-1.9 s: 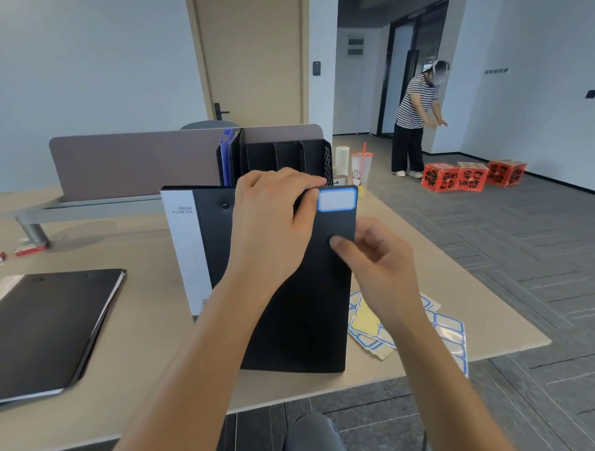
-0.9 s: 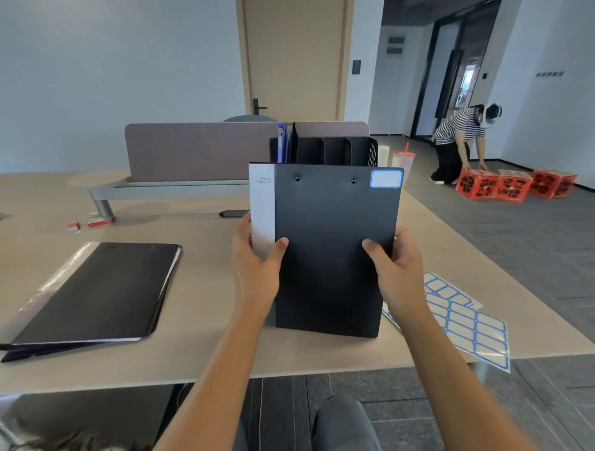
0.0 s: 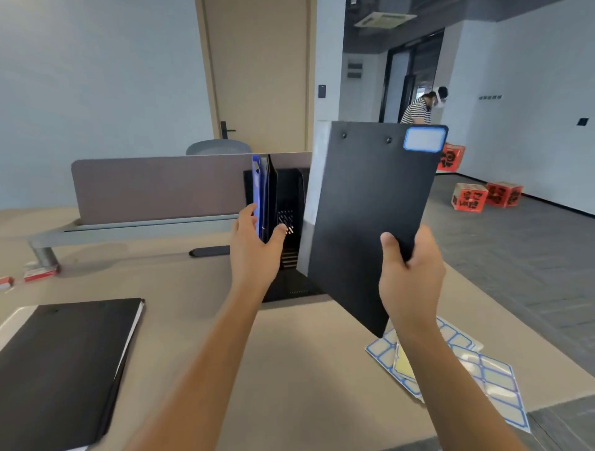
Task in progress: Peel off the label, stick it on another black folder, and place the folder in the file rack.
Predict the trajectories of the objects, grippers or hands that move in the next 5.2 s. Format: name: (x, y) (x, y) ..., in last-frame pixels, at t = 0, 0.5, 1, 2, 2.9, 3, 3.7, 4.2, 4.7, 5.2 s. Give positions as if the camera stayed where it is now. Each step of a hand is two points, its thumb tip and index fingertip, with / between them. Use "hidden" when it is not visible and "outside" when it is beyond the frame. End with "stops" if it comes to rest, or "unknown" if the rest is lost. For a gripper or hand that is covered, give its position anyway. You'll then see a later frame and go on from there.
black folder with white spine: (367, 221) (305, 196) (314, 185) (332, 172) (282, 190) (281, 192) (277, 211) (279, 211) (303, 222) (303, 222)
bunch of blue and dark folders: (263, 200) (260, 192) (250, 193) (263, 194) (258, 201) (257, 201) (252, 204) (257, 207) (262, 217) (262, 217)
left hand: (281, 222)/(255, 203) (278, 214)/(249, 191) (253, 212)/(238, 190) (270, 213)/(251, 193) (265, 222)/(248, 205) (264, 223)/(248, 207) (260, 226)/(245, 210) (262, 239)/(244, 222) (252, 275)/(233, 254) (190, 342)/(168, 319)
right hand: (391, 234)/(390, 226) (318, 203)/(326, 193) (326, 193)/(331, 185) (344, 184)/(349, 177) (291, 201)/(294, 190) (288, 203)/(290, 192) (276, 236)/(280, 216) (279, 242)/(286, 221) (285, 274)/(296, 250) (232, 348)/(238, 319)

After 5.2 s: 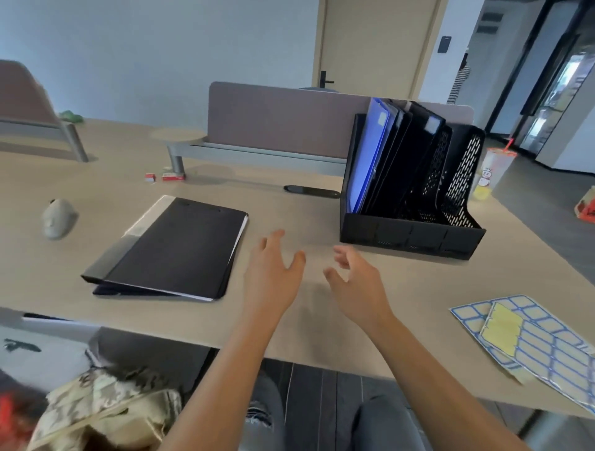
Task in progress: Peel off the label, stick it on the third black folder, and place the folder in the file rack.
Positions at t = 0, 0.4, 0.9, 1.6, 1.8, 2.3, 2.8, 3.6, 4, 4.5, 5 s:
black folder with white spine and papers: (172, 246) (172, 246) (188, 249) (260, 277) (295, 294) (356, 310) (365, 318) stops
sheet of blue-bordered labels: (544, 352) (544, 352) (544, 352) (544, 352) (544, 352) (544, 352) (537, 360) (543, 375) (553, 383) (568, 384) (541, 353)
left hand: (298, 248)/(281, 226) (203, 261)/(184, 243) (159, 269)/(139, 252) (240, 291)/(224, 271) (290, 313)/(269, 287) (362, 337)/(335, 308) (488, 338)/(458, 317) (509, 320)/(501, 310) (509, 332)/(511, 333) (544, 346)/(549, 342) (528, 349)/(537, 347)
right hand: (327, 266)/(335, 245) (249, 281)/(252, 261) (188, 276)/(204, 252) (277, 312)/(287, 286) (325, 338)/(332, 308) (401, 363)/(402, 330) (513, 368)/(523, 351) (557, 387)/(550, 378) (554, 393)/(549, 369) (570, 376)/(585, 347) (545, 358)/(551, 348)

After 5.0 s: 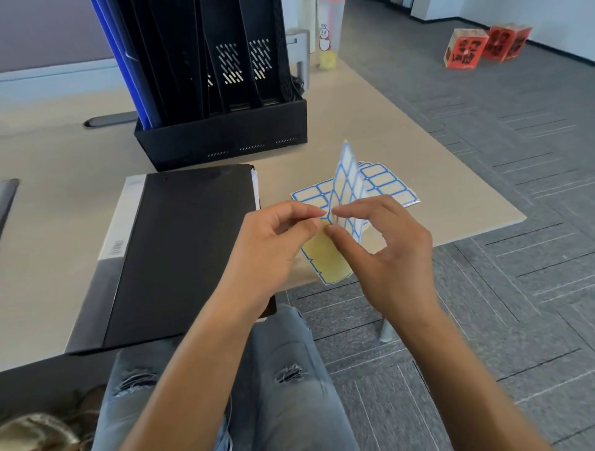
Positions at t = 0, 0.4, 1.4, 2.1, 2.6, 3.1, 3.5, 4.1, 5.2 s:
black folder with white spine and papers: (175, 253) (175, 253) (175, 253) (175, 253) (175, 253) (175, 253) (175, 253) (195, 253) (185, 242)
sheet of blue-bordered labels: (342, 219) (323, 226) (330, 231) (363, 219) (374, 214) stops
white label with blue border: hidden hidden hidden (369, 197) (389, 184) (341, 184) (279, 206) (222, 196) (236, 186)
left hand: (315, 223)/(323, 217) (299, 226)/(315, 223) (310, 230)/(318, 224) (324, 201)/(342, 196) (350, 180)/(361, 174) (340, 200)/(340, 189) (263, 213)/(275, 209) (147, 204)/(110, 194) (130, 186)/(103, 174)
right hand: (333, 225)/(338, 212) (322, 226)/(323, 223) (332, 222)/(327, 225) (389, 198)/(379, 204) (409, 188)/(398, 191) (353, 195)/(340, 188) (291, 203)/(298, 195) (229, 189)/(232, 194) (243, 180)/(245, 187)

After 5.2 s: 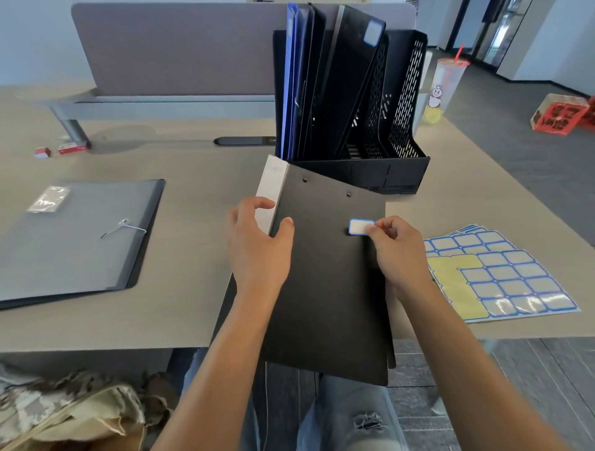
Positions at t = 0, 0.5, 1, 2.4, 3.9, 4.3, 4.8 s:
black folder with white spine and papers: (311, 270) (325, 244) (340, 170) (352, 169) stops
white label with blue border: (362, 227) (386, 186) (418, 116) (450, 80) (454, 71) stops
left hand: (288, 214)/(270, 200) (291, 193)/(272, 176) (299, 145)/(204, 76) (416, 44)/(448, 17) (439, 56)/(449, 14) stops
right hand: (370, 224)/(370, 230) (398, 184)/(395, 192) (433, 117)/(434, 129) (480, 75)/(470, 93) (479, 67)/(469, 89) (481, 68)/(471, 87) (476, 67)/(467, 85)

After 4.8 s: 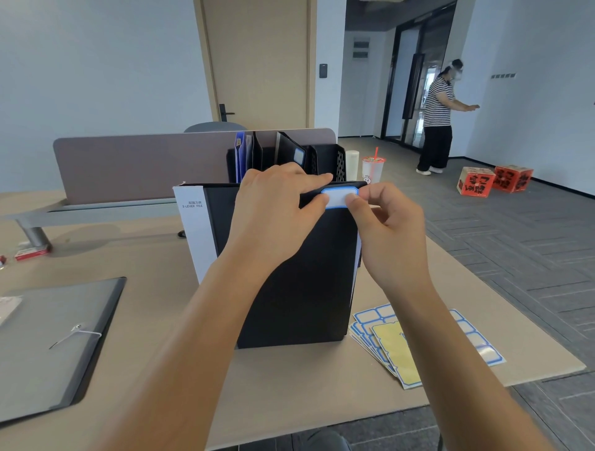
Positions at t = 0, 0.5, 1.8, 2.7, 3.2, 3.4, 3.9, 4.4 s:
black folder with white spine and papers: (281, 267) (280, 267) (280, 269) (285, 272) (278, 267) (279, 266) (300, 257) (300, 257)
white label with blue border: (339, 197) (339, 197) (340, 199) (339, 197) (338, 195) (338, 195) (359, 189) (361, 192)
left hand: (325, 188)/(329, 166) (325, 188)/(330, 168) (328, 189)/(330, 172) (307, 187)/(323, 174) (239, 243)/(167, 209) (240, 263)/(218, 268) (262, 254)/(243, 254) (264, 255)/(245, 255)
right hand: (353, 193)/(351, 204) (354, 193)/(353, 203) (353, 198)/(358, 189) (336, 228)/(344, 213) (334, 248)/(330, 230) (328, 261)/(327, 244) (340, 267)/(341, 256) (351, 187)/(363, 178)

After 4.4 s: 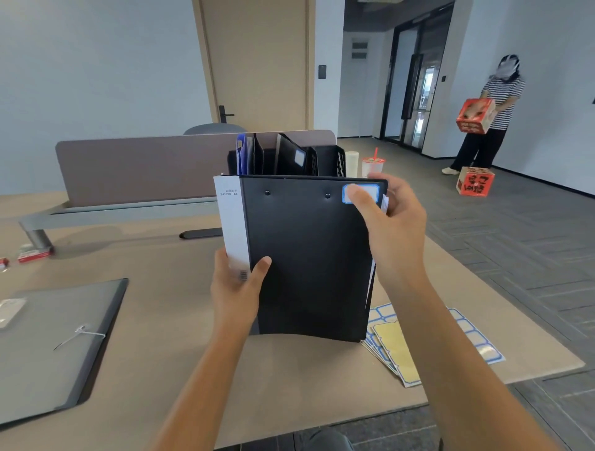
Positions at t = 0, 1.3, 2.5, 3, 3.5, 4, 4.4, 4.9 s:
black folder with white spine: (293, 157) (293, 157) (262, 164) (256, 166) (257, 178) (262, 186) (256, 191) (261, 191)
black folder with white spine and papers: (302, 258) (322, 241) (329, 176) (284, 166) (274, 174) (273, 185) (264, 191) (269, 191)
white label with blue border: (362, 193) (381, 174) (360, 96) (293, 104) (271, 112) (268, 140) hidden hidden
bunch of blue and dark folders: (246, 155) (246, 155) (247, 164) (241, 162) (233, 167) (239, 175) (237, 175) (240, 185)
left hand: (267, 256)/(247, 256) (284, 235)/(260, 227) (280, 212)/(269, 186) (265, 219)/(262, 191) (253, 224)/(258, 189) (248, 227)/(246, 189) (256, 234)/(244, 196) (257, 255)/(246, 218)
right hand: (352, 188)/(364, 180) (360, 252)/(359, 244) (347, 177)/(347, 169) (298, 169)/(298, 164) (279, 174)/(275, 170) (273, 199)/(269, 183) (265, 217)/(265, 194) (265, 224)/(273, 201)

